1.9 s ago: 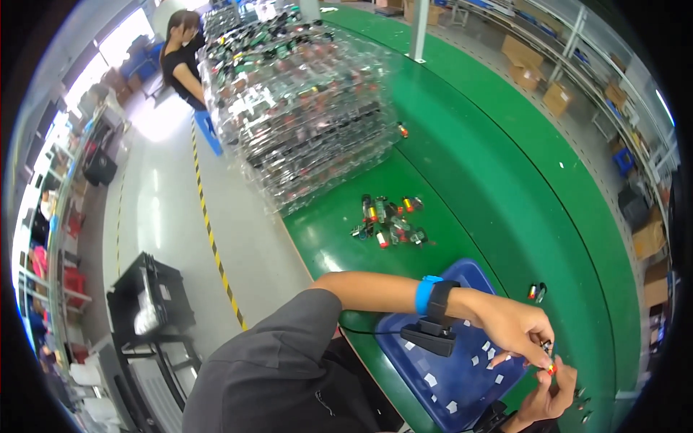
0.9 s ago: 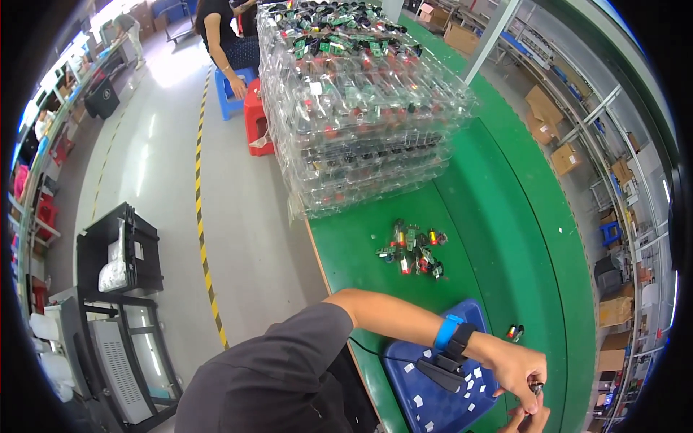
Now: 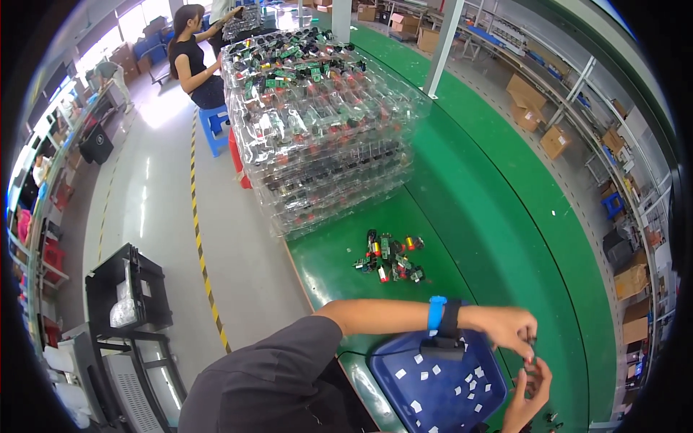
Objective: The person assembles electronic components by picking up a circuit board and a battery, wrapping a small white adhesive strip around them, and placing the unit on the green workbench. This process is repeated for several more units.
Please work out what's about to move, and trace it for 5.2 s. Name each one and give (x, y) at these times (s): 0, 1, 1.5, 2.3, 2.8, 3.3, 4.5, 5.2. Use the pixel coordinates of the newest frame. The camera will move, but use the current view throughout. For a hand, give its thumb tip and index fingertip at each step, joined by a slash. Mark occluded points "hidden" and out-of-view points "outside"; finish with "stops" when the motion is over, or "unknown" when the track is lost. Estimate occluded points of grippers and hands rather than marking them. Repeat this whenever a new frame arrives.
battery and circuit board unit: (531, 353) (476, 247) stops
battery and circuit board unit: (516, 324) (516, 324) (516, 324) (515, 339) (513, 349) (534, 347) (533, 332) (521, 359)
left hand: (530, 353)/(520, 345) (499, 333)/(500, 317) (487, 307)/(489, 291) (501, 303)/(498, 286) (507, 357)/(520, 343) (526, 360)/(528, 349) (528, 331)/(523, 328) (502, 360)/(503, 348)
right hand: (526, 371)/(536, 363) (517, 357)/(539, 337) (502, 344)/(512, 326) (508, 371)/(513, 361) (523, 362)/(525, 358) (534, 368)/(534, 368) (524, 363)/(522, 361) (513, 366)/(521, 357)

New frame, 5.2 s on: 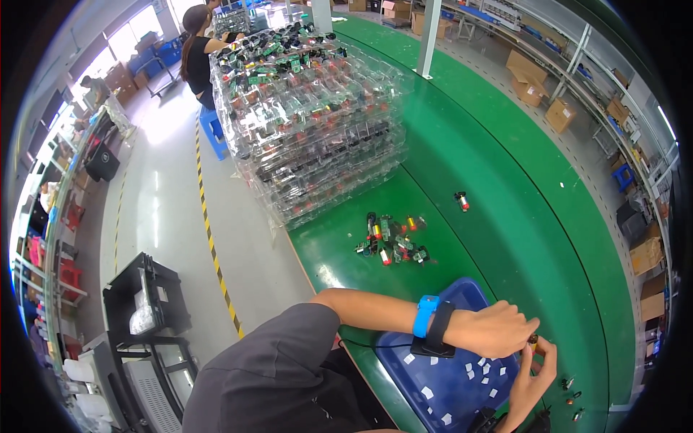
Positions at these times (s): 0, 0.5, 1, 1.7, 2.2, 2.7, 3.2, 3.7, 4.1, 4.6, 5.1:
battery and circuit board unit: (533, 341) (528, 350) (531, 347) (534, 349) (531, 346) (534, 353) (537, 349) (546, 355) (541, 360) (552, 348) (549, 360)
left hand: (514, 342)/(515, 330) (518, 355)/(518, 340) (547, 334)/(543, 346) (534, 350)/(537, 347) (521, 355)/(535, 350) (519, 366)/(539, 346) (523, 356)/(538, 338) (527, 362)/(545, 338) (523, 367)/(544, 341) (535, 349)/(547, 332) (530, 360)/(548, 338)
right hand: (526, 349)/(534, 339) (525, 356)/(535, 351) (531, 362)/(541, 356) (531, 370)/(540, 360) (530, 369)/(539, 358) (527, 368)/(539, 360) (528, 356)/(544, 350) (537, 363)/(554, 360) (531, 366)/(552, 362) (537, 373)/(556, 372) (534, 366)/(544, 361)

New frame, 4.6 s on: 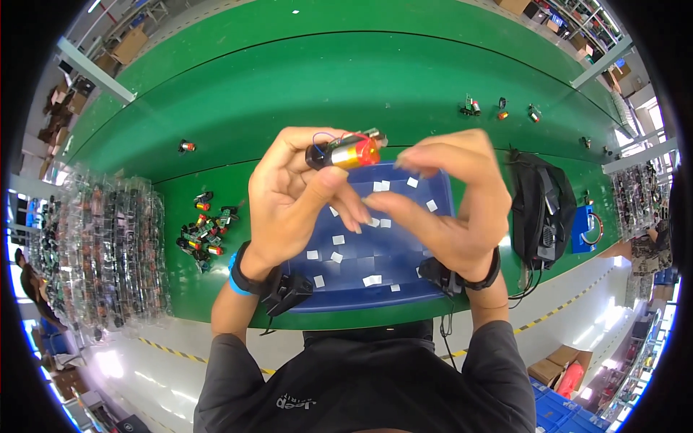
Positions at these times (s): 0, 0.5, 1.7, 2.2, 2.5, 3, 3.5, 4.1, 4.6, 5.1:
battery and circuit board unit: (346, 150) (367, 167) (345, 171) (348, 180) (345, 194) (356, 177) (335, 155) (311, 119) (287, 117) (287, 117)
battery and circuit board unit: (470, 106) (470, 106) (470, 106) (470, 106) (470, 106) (470, 106) (470, 106) (438, 108) (372, 131) (357, 125)
left hand: (343, 172)/(339, 137) (355, 186)/(341, 142) (324, 165)/(337, 160) (321, 175)/(327, 179) (329, 192)/(327, 187) (335, 164)/(330, 174) (327, 140)/(326, 147) (312, 112)/(308, 102) (354, 125)/(369, 162) (349, 134)/(359, 143)
right hand: (385, 185)/(403, 158) (372, 184)/(379, 162) (357, 188)/(355, 162) (358, 199)/(353, 175) (359, 215)/(349, 192) (355, 196)/(353, 176) (358, 172)/(359, 140) (430, 94)/(435, 92) (388, 131)/(392, 126) (383, 144)/(381, 135)

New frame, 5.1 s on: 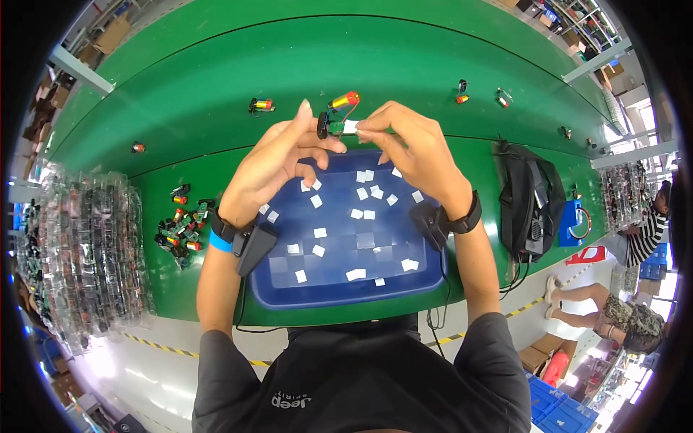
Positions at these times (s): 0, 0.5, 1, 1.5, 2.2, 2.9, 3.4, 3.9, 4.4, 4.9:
battery and circuit board unit: (338, 114) (339, 122) (341, 119) (344, 124) (350, 138) (356, 140) (343, 150) (337, 135) (341, 136) (343, 139)
left hand: (329, 123)/(340, 132) (338, 145)/(344, 129) (340, 142)/(339, 130) (339, 144)/(336, 132) (334, 140)/(335, 144) (331, 130)/(350, 131) (336, 159)/(352, 147) (336, 143)/(345, 129) (336, 146)/(337, 116) (341, 158)/(338, 121)
right hand: (365, 133)/(364, 124) (356, 135)/(359, 124) (355, 137)/(359, 125) (364, 151)/(368, 140) (354, 147)/(351, 125) (363, 156)/(360, 136) (364, 158)/(360, 147) (361, 140)/(366, 124) (351, 154)/(351, 141) (355, 151)/(346, 140)

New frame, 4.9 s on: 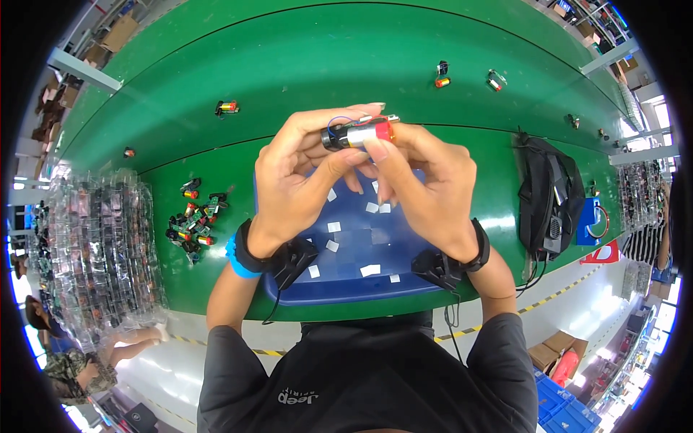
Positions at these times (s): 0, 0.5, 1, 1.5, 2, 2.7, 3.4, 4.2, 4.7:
battery and circuit board unit: (358, 132) (347, 140) (354, 161) (336, 158) (344, 161) (347, 161) (270, 110) (217, 127) (168, 149)
battery and circuit board unit: (192, 189) (192, 189) (192, 189) (192, 189) (192, 189) (192, 189) (205, 167) (238, 120) (382, 91)
left hand: (357, 152)/(353, 112) (357, 154)/(354, 118) (348, 169)/(358, 131) (376, 165)/(380, 134) (395, 159)/(382, 129) (393, 149)/(380, 125) (292, 94)/(280, 105) (225, 119)/(227, 119) (369, 127)/(364, 116)
right hand: (372, 145)/(362, 133) (368, 159)/(360, 141) (378, 199)/(366, 166) (410, 155)/(397, 152) (434, 116)/(418, 147) (422, 104)/(420, 137) (410, 116)/(387, 94) (370, 176)/(354, 164) (404, 122)/(390, 102)

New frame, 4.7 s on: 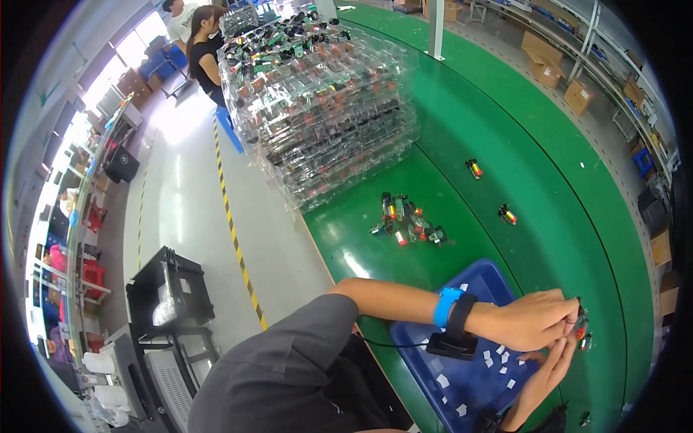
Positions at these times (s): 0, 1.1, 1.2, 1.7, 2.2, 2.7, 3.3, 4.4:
battery and circuit board unit: (579, 323) (570, 343) (567, 341) (574, 335) (569, 336) (569, 329) (560, 339) (543, 361)
left hand: (560, 330)/(565, 323) (561, 346)/(560, 332) (557, 352)/(561, 330) (560, 341)/(548, 336) (552, 344)/(543, 341) (563, 336)/(553, 342) (547, 351)/(547, 338) (536, 355)/(533, 358)
right hand: (562, 340)/(565, 323) (563, 351)/(561, 350) (562, 351)/(559, 350) (569, 347)/(564, 339) (566, 349)/(561, 344) (563, 355)/(572, 350) (541, 358)/(549, 357) (537, 368)/(551, 362)

